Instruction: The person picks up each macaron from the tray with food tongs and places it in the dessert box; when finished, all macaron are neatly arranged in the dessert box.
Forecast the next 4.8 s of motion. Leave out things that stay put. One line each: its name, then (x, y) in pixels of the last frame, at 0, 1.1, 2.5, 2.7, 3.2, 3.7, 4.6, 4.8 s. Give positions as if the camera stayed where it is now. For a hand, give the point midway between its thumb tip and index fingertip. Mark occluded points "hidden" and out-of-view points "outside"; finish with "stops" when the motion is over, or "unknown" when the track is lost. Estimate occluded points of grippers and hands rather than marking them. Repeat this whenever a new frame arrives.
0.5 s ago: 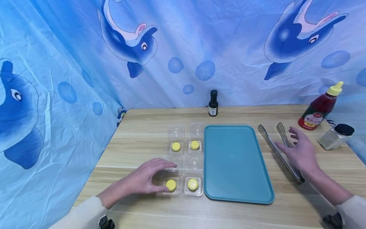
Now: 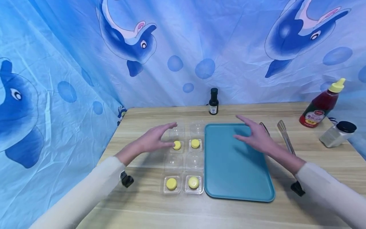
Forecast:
left hand: (172, 134) (189, 119) (188, 123) (188, 125) (189, 138) (190, 141) (190, 143) (189, 137)
right hand: (233, 126) (199, 123) (195, 123) (196, 125) (196, 137) stops

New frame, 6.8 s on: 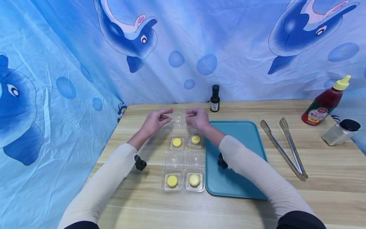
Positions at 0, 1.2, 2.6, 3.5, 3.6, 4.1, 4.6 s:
clear plastic clamshell box with yellow macaron: (178, 134) (177, 136) (176, 141) stops
left hand: (168, 115) (170, 126) (169, 140) stops
right hand: (183, 117) (181, 126) (177, 140) (177, 140) stops

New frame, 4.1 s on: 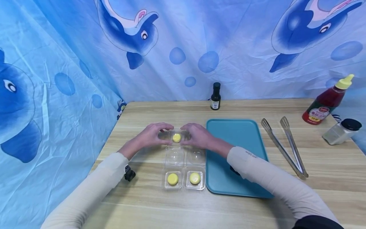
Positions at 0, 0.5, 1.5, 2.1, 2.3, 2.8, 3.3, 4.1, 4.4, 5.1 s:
left hand: (169, 137) (169, 136) (184, 156) (187, 157) (187, 157) (188, 151) (189, 148) (188, 150) (188, 152) (188, 166)
right hand: (177, 137) (178, 135) (197, 155) (200, 157) (200, 156) (199, 152) (202, 144) (203, 152) (204, 157) (197, 168)

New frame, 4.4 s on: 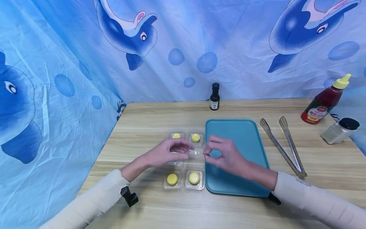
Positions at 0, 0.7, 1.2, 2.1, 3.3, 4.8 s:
clear plastic clamshell box with yellow macaron: (194, 170) (194, 173) (194, 177) stops
left hand: (187, 152) (187, 166) (186, 180) (188, 182) (186, 163) (162, 157)
right hand: (203, 156) (196, 167) (195, 180) (196, 182) (191, 169) (176, 156)

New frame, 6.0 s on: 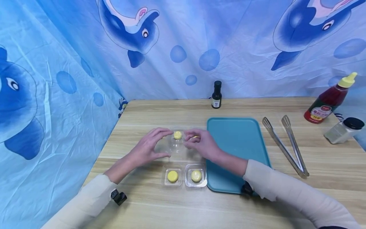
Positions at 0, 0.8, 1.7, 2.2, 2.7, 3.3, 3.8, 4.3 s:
clear plastic clamshell box with yellow macaron: (173, 165) (174, 165) (174, 166) (174, 168) (173, 174) stops
left hand: (168, 145) (166, 143) (167, 146) (166, 153) (165, 171) (165, 179) stops
right hand: (181, 140) (185, 145) (176, 145) (176, 154) (175, 169) (174, 178) (174, 178) (181, 177)

